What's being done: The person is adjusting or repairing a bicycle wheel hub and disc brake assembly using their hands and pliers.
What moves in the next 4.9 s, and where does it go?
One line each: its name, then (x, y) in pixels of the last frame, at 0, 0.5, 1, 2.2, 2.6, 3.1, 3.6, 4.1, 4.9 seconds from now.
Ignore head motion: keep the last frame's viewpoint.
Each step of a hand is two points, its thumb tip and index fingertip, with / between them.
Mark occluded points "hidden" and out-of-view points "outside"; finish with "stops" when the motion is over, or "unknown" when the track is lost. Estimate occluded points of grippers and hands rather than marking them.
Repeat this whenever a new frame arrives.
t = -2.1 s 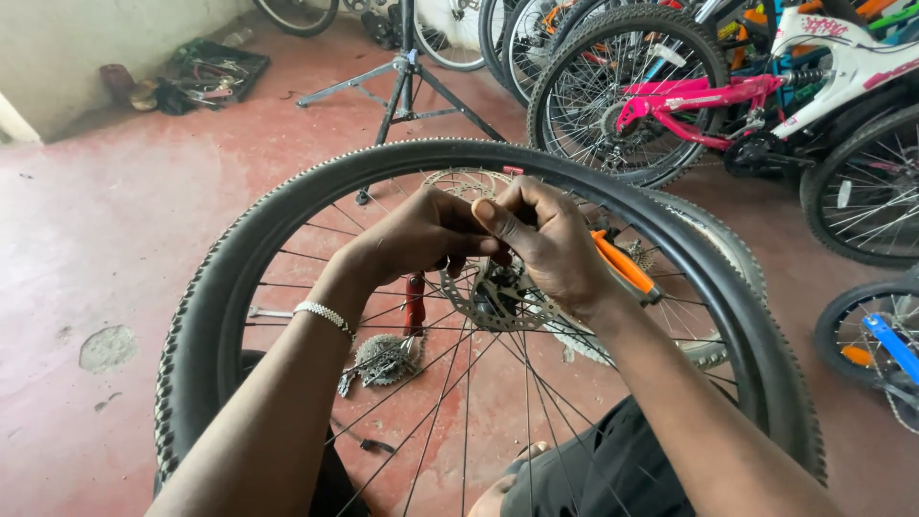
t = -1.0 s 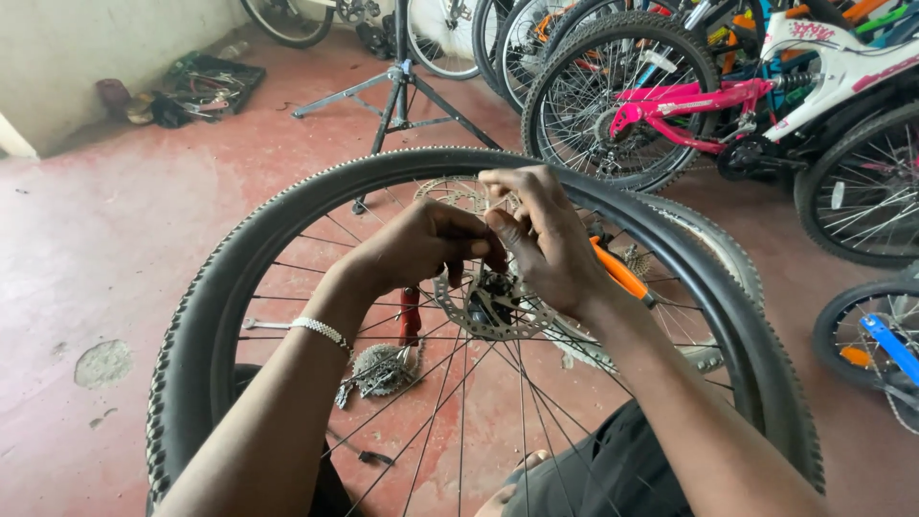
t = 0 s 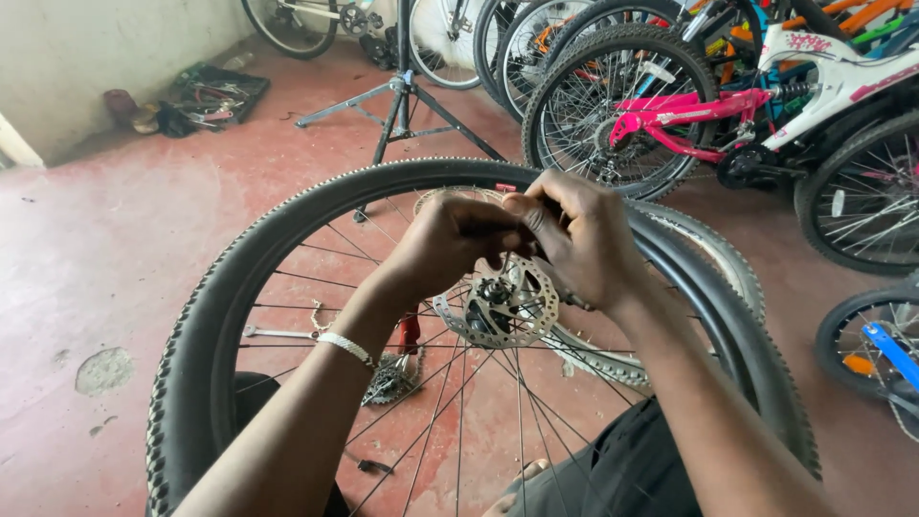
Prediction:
thin bent metal wire: hidden hidden hidden (520, 241) (534, 226) (531, 224) (529, 232) (526, 242) (524, 241)
left hand: (513, 242)/(520, 225) (534, 251)/(536, 232) (529, 258)/(530, 245) (526, 258)/(535, 251) (529, 268)/(524, 245) (529, 270)/(527, 250) (523, 270)/(521, 257) (531, 273)/(524, 256) (528, 268)/(536, 258)
right hand: (505, 198)/(523, 220) (512, 209)/(530, 232) (520, 207)/(522, 223) (524, 214)/(515, 215) (520, 246)/(527, 238) (509, 252)/(526, 250) (512, 251)/(522, 248) (531, 231)/(516, 220) (534, 225)/(523, 224)

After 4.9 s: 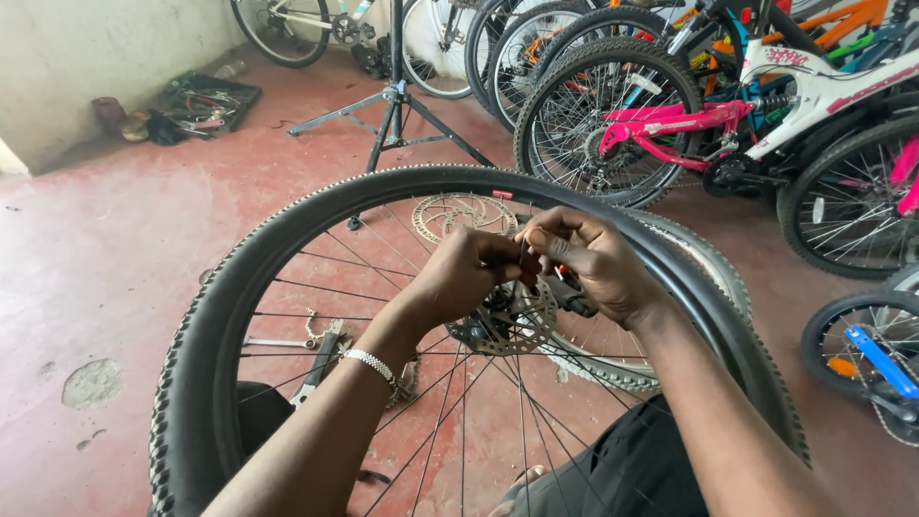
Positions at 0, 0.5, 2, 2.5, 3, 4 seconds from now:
orange and grey pliers: (569, 281) (579, 294) (582, 302) (589, 281) (585, 257) (580, 223)
right hand: (533, 234)/(522, 234) (522, 228)/(520, 236) (513, 240)/(515, 254) (582, 254)/(589, 257) (586, 270)/(595, 262) (602, 240)/(568, 190)

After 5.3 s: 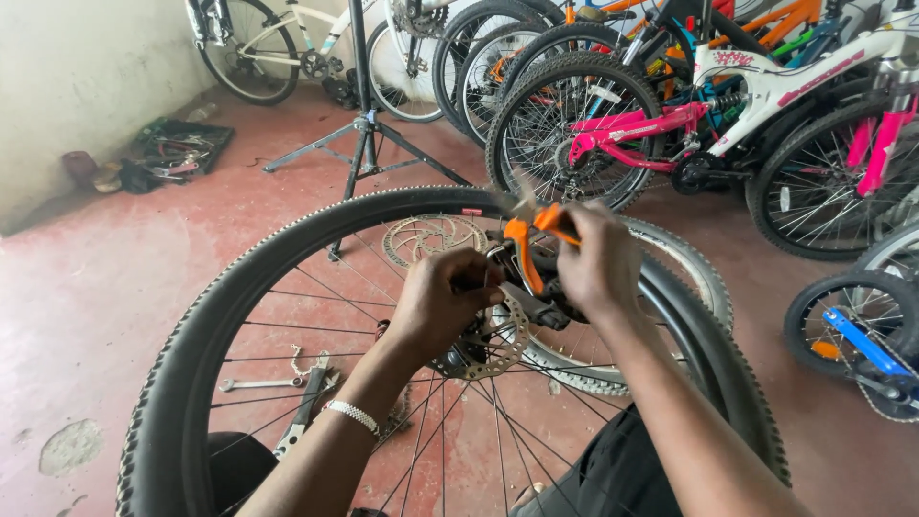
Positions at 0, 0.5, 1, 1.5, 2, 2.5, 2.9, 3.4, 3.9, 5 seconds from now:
orange and grey pliers: (536, 230) (579, 173) (541, 250) (529, 250) (536, 244) (531, 250) (527, 254) (529, 256) (539, 251) (544, 259)
right hand: (561, 233)/(551, 227) (554, 174)/(573, 205) (550, 258)/(520, 217) (553, 260)/(529, 230) (559, 245)/(538, 223) (556, 256)/(534, 234) (548, 253)/(528, 236) (547, 250)/(538, 234) (551, 255)/(534, 236) (559, 262)/(546, 245)

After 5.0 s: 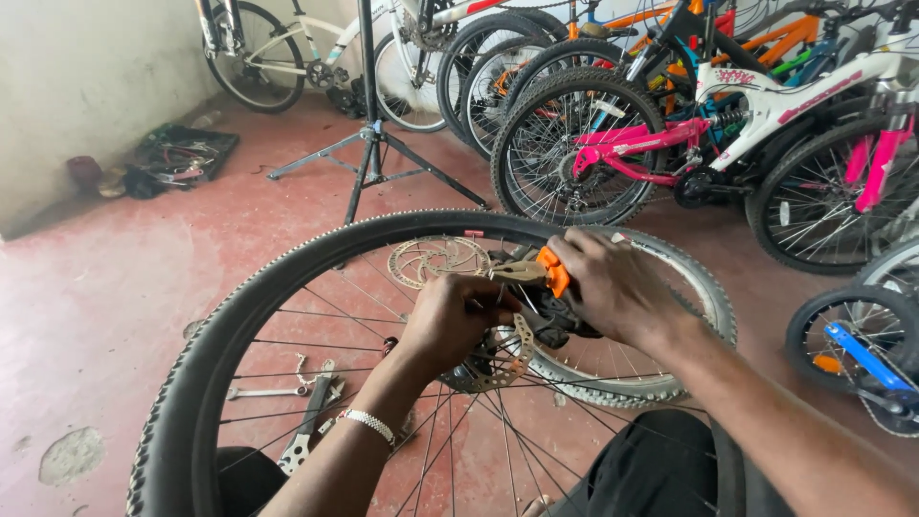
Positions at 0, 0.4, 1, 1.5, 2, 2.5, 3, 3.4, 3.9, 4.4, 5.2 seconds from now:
orange and grey pliers: (553, 271) (550, 292) (551, 265) (529, 270) (525, 266) (524, 258) (524, 275) (519, 289) (530, 254) (530, 258) (511, 284)
left hand: (513, 320)/(517, 307) (516, 323)/(514, 307) (516, 298)/(510, 286) (476, 313)/(473, 300) (478, 314)/(468, 302) (480, 317)/(468, 307) (484, 321)/(471, 313) (484, 323)/(477, 310) (489, 294)/(481, 286) (491, 305)/(481, 296) (497, 302)/(485, 279)
right hand: (568, 275)/(555, 258) (589, 305)/(583, 284) (581, 281)/(571, 260) (561, 274)/(540, 257) (553, 267)/(536, 255) (531, 250)/(524, 235) (550, 273)/(546, 264) (562, 292)/(557, 285) (565, 260)/(546, 248) (558, 259)/(539, 251) (548, 287)/(553, 263)

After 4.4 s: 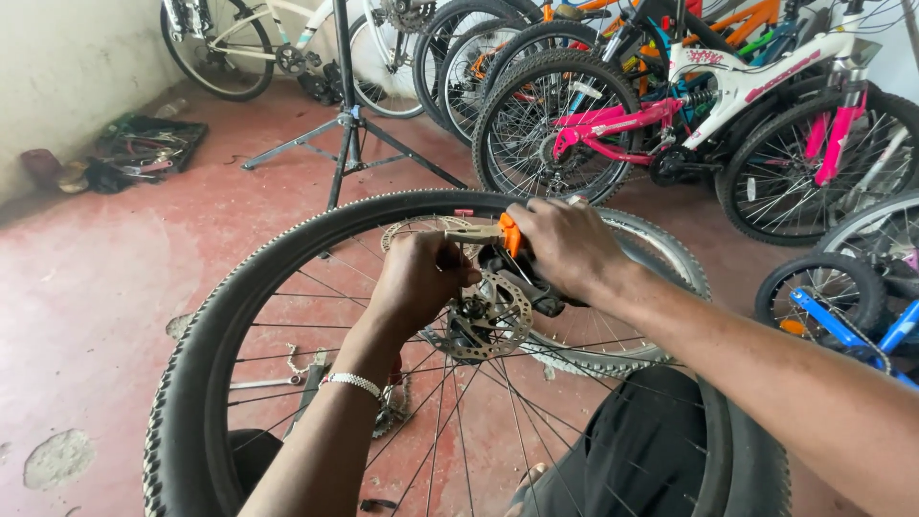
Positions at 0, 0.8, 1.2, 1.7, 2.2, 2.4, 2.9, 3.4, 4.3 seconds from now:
orange and grey pliers: (510, 234) (493, 258) (510, 254) (521, 252) (533, 269) (531, 278) (527, 282) (472, 294) (541, 272)
left hand: (474, 279)/(465, 271) (480, 276)/(467, 255) (470, 251)/(463, 224) (478, 254)/(468, 246) (481, 258)/(469, 254) (478, 261)/(469, 256) (473, 261)/(464, 255) (452, 271)/(458, 261) (490, 260)/(481, 242)
right hand: (536, 233)/(518, 227) (528, 258)/(532, 236) (516, 297)/(534, 260) (500, 279)/(530, 239) (519, 310)/(550, 302) (522, 301)/(526, 296) (518, 276)/(502, 294) (452, 279)/(448, 291) (529, 235)/(505, 280)

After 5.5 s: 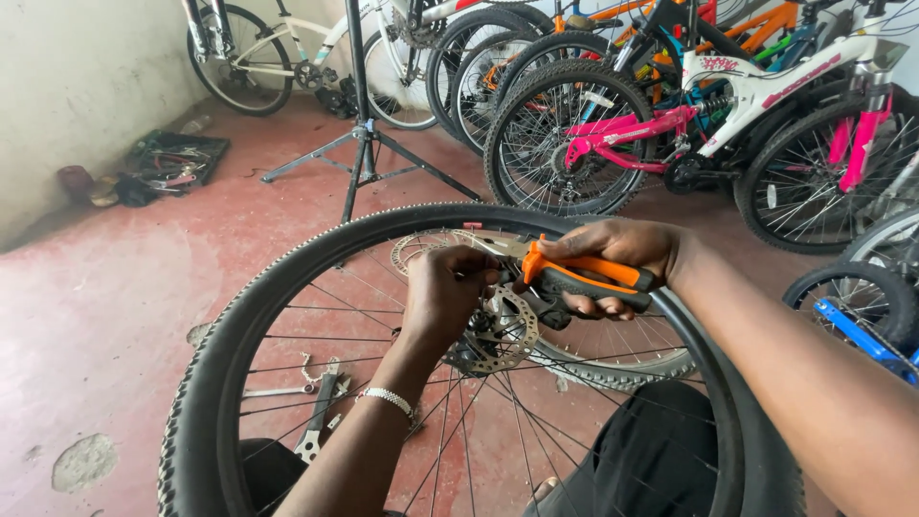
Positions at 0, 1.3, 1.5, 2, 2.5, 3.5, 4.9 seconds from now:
orange and grey pliers: (560, 269) (526, 291) (554, 287) (566, 309) (565, 299) (546, 317) (583, 293)
left hand: (494, 276)/(494, 263) (474, 267)/(485, 266) (501, 272)/(499, 261) (499, 294)/(493, 287) (494, 303)/(488, 290) (489, 305)/(483, 297) (511, 302)/(500, 294)
right hand: (554, 241)/(543, 283) (507, 247)/(496, 292) (542, 245)/(521, 293) (553, 272)/(535, 314) (546, 276)/(539, 321) (526, 273)/(531, 342) (576, 269)/(584, 310)

